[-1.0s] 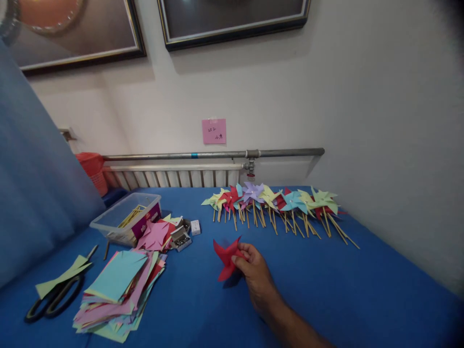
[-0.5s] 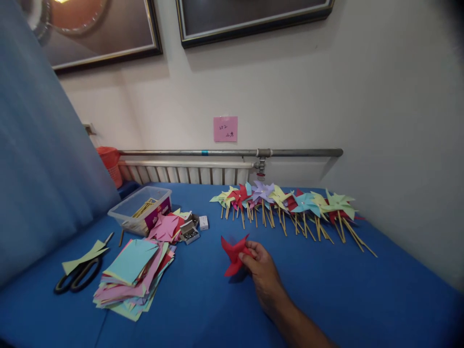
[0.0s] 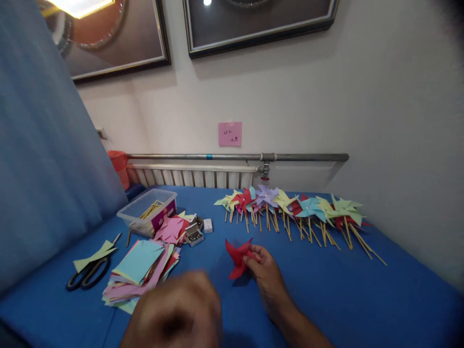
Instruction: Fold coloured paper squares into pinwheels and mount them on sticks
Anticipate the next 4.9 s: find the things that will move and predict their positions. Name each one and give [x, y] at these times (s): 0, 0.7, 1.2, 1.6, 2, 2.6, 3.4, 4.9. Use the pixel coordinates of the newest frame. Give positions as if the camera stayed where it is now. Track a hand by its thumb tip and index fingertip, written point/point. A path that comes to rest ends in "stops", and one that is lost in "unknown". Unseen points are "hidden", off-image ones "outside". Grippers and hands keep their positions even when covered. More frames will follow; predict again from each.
left hand: [193, 301]/[195, 304] [192, 234]/[193, 239] [191, 235]/[192, 239] [191, 239]/[193, 242] [192, 241]/[193, 243] [192, 240]/[191, 242] [187, 234]/[187, 240] [204, 246]/[209, 250]

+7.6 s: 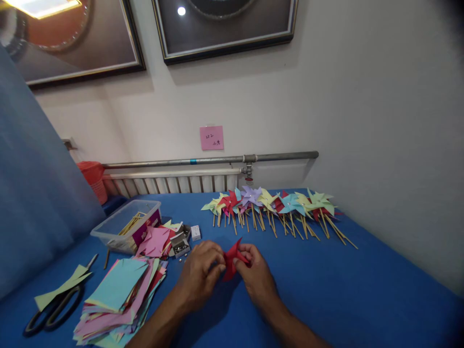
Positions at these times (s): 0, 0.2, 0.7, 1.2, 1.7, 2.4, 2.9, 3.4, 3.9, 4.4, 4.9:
right hand: [232, 258]/[235, 249] [229, 260]/[231, 251] [226, 262]/[229, 254] [226, 263]/[229, 256] [226, 264]/[229, 256] [224, 263]/[228, 256] [224, 263]/[227, 255] [225, 264]/[227, 254] stops

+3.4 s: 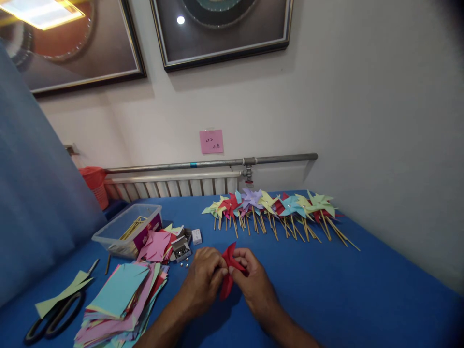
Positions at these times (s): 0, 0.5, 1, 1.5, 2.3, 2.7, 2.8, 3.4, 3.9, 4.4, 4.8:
left hand: [223, 265]/[222, 275] [222, 267]/[223, 275] [222, 267]/[223, 276] [221, 267]/[223, 275] [219, 265]/[224, 253] [221, 270]/[224, 257] [221, 270]/[225, 259] [223, 267]/[222, 259] [221, 268]/[222, 260] [223, 266]/[223, 258] [174, 229]/[176, 227]

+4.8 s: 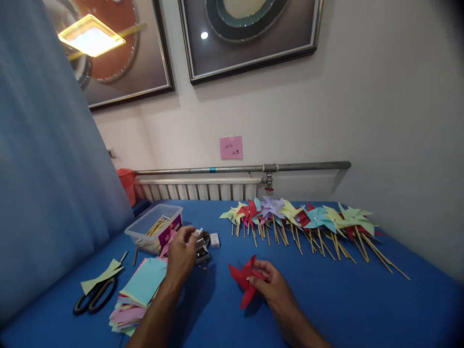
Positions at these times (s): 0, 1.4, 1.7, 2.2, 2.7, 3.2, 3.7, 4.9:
red paper pinwheel: [246, 279] [249, 277] [251, 276] [250, 277] [251, 273] stops
wooden stick: hidden hidden [225, 249] [229, 255] [220, 258] hidden hidden [228, 253]
left hand: [195, 230]/[196, 229] [214, 226]/[217, 237] [228, 246]/[229, 259] [232, 254]/[233, 260] [226, 257]/[223, 263] [247, 281]/[242, 285] [246, 280]/[244, 286] [233, 250]/[229, 259]
right hand: [246, 274]/[249, 264] [248, 269]/[252, 261] [249, 270]/[254, 262] [250, 270]/[254, 263] [252, 268]/[256, 260] [251, 270]/[254, 260] [251, 271]/[254, 262] [252, 266]/[255, 260]

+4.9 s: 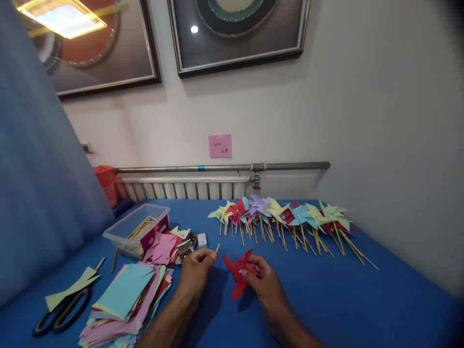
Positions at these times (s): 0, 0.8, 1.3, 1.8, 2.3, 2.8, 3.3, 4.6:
wooden stick: [215, 253] [204, 251] [217, 263] [216, 264] [207, 259] [207, 269] hidden hidden
left hand: [220, 251]/[216, 259] [217, 246]/[213, 259] [237, 277]/[228, 266] [237, 269]/[228, 266] [207, 240]/[206, 255] [198, 271]/[205, 271] [225, 273]/[231, 282] [232, 274]/[229, 287]
right hand: [239, 265]/[242, 259] [237, 267]/[240, 261] [232, 275]/[236, 266] [232, 275]/[236, 265] [239, 265]/[242, 258] [239, 266]/[243, 259] unknown

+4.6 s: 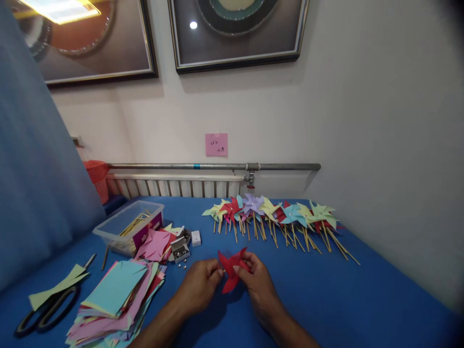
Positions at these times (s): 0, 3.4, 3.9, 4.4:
red paper pinwheel: [232, 269] [231, 302] [233, 299] [237, 295]
left hand: [225, 270]/[221, 282] [206, 293]/[219, 293] [207, 289]/[219, 295] [208, 286]/[219, 292]

